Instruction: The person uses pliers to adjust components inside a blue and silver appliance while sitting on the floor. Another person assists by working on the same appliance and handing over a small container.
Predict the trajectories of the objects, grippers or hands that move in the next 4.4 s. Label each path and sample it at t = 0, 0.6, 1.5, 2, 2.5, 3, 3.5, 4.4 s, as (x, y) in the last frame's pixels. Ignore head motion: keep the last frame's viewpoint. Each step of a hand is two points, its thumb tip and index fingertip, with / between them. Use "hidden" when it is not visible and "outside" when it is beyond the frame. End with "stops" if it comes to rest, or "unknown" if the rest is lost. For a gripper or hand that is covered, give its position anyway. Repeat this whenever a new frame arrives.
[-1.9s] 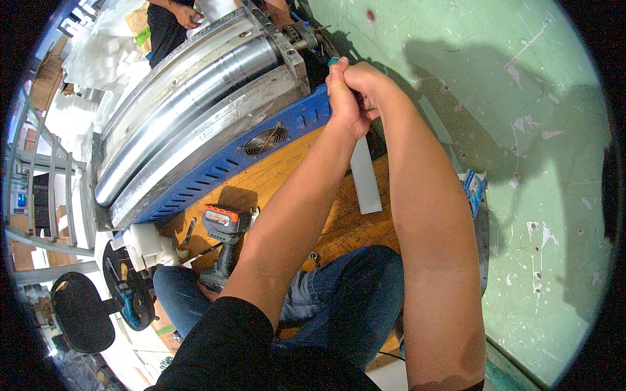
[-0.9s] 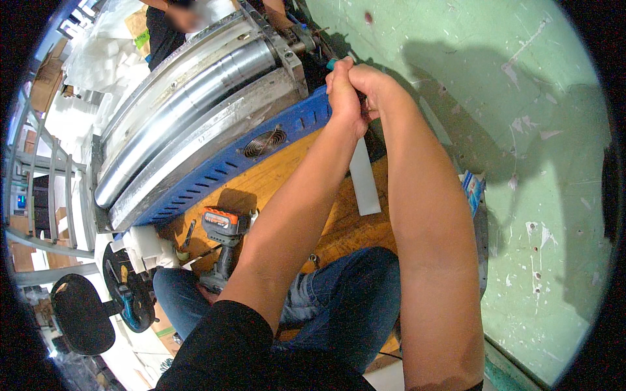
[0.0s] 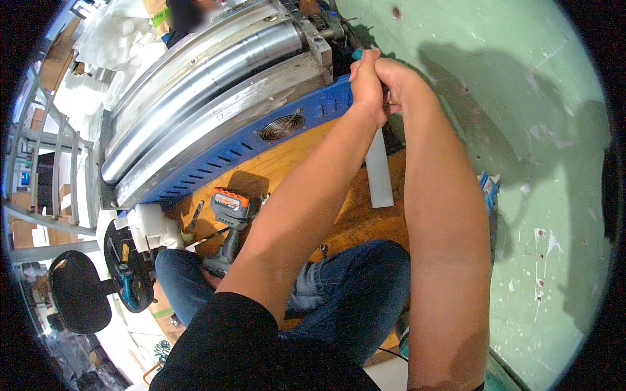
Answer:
teal-handled long-nose pliers: (357, 55) (356, 55) (378, 74) (353, 148) (333, 168) stops
left hand: (375, 50)/(375, 59) (374, 50)/(375, 59) (375, 80)/(409, 95) (208, 284)/(195, 263) (206, 298)/(195, 278) stops
right hand: (351, 62)/(352, 75) (349, 64)/(354, 77) (363, 87)/(379, 98) (339, 162)/(351, 158) (321, 182)/(337, 177) stops

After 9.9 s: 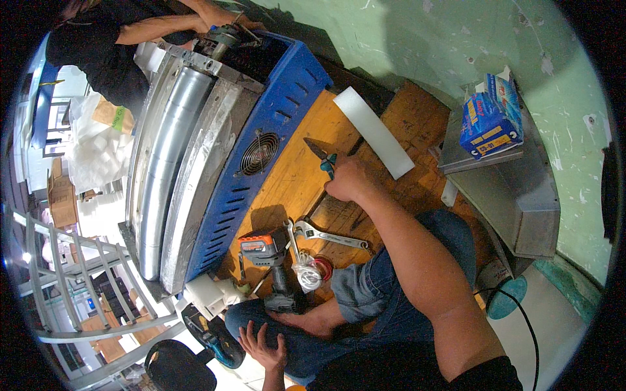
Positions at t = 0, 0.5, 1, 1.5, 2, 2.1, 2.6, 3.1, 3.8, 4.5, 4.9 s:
teal-handled long-nose pliers: (328, 163) (327, 164) (322, 147) (314, 30) (291, 36) (292, 26) (272, 44) (283, 36) stops
right hand: (330, 186)/(338, 167) (331, 186)/(339, 168) (323, 163)/(320, 160) (329, 55)/(331, 37) (315, 49)/(314, 33) (306, 34)/(311, 27) (288, 52)/(297, 38) (312, 57)/(316, 49) stops

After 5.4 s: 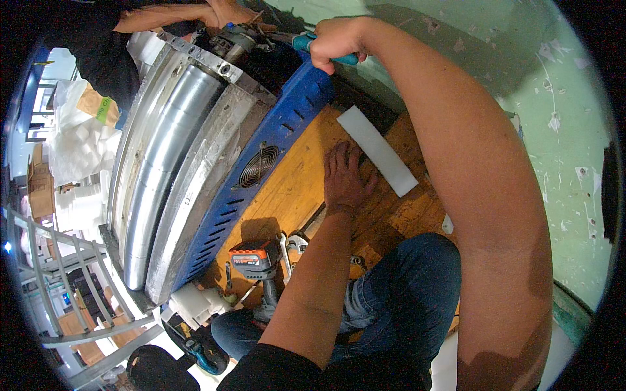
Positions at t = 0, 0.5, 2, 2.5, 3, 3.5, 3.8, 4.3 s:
teal-handled long-nose pliers: (303, 42) (304, 41) (326, 50) (308, 61) (293, 55) (304, 49) (307, 52) (314, 42)
right hand: (330, 71)/(334, 61) (328, 71)/(333, 61) (338, 68)/(349, 50) (326, 79)/(335, 61) (308, 68)/(319, 56) (318, 62)/(323, 51) (321, 64)/(324, 46) (334, 65)/(334, 48)

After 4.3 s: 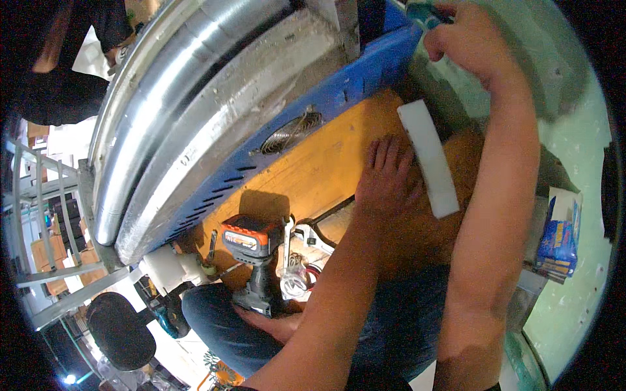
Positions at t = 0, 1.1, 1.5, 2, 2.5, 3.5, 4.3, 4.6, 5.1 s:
teal-handled long-nose pliers: (421, 11) (409, 13) (404, 13) (409, 15) (407, 19) (422, 49) (402, 24) (400, 26) (400, 29)
left hand: (420, 184)/(408, 146) (422, 178)/(412, 142) (413, 178)/(404, 143) (409, 181)/(399, 144) (407, 180)/(398, 144) (415, 174)/(413, 137) (411, 174)/(408, 137) (411, 175)/(408, 137) (414, 180)/(401, 141)
right hand: (436, 47)/(437, 28) (447, 52)/(449, 39) (420, 40)/(428, 20) (425, 53)/(426, 20) (421, 54)/(424, 22) (414, 68)/(433, 77) (411, 45)/(411, 50) (407, 43)/(411, 54) (400, 40)/(415, 55)

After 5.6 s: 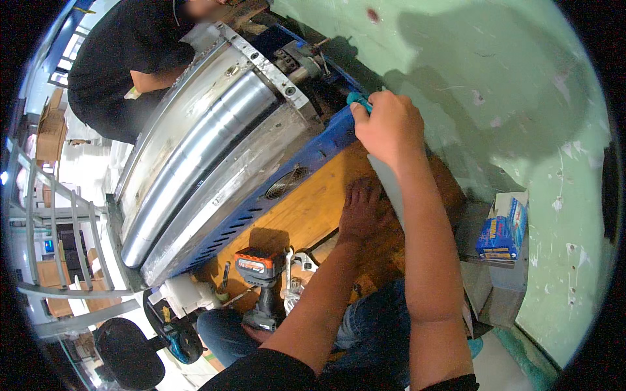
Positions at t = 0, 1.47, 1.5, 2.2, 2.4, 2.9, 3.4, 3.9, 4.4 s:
teal-handled long-nose pliers: (356, 101) (356, 99) (356, 99) (359, 97) (357, 97) (358, 103) (401, 173) (379, 196) (393, 183)
right hand: (355, 106)/(372, 115) (357, 105)/(375, 110) (357, 104)/(375, 109) (358, 101)/(374, 106) (356, 103)/(373, 110) (350, 112)/(370, 124) (396, 191)/(386, 197) (381, 218)/(376, 226) (390, 202)/(388, 210)

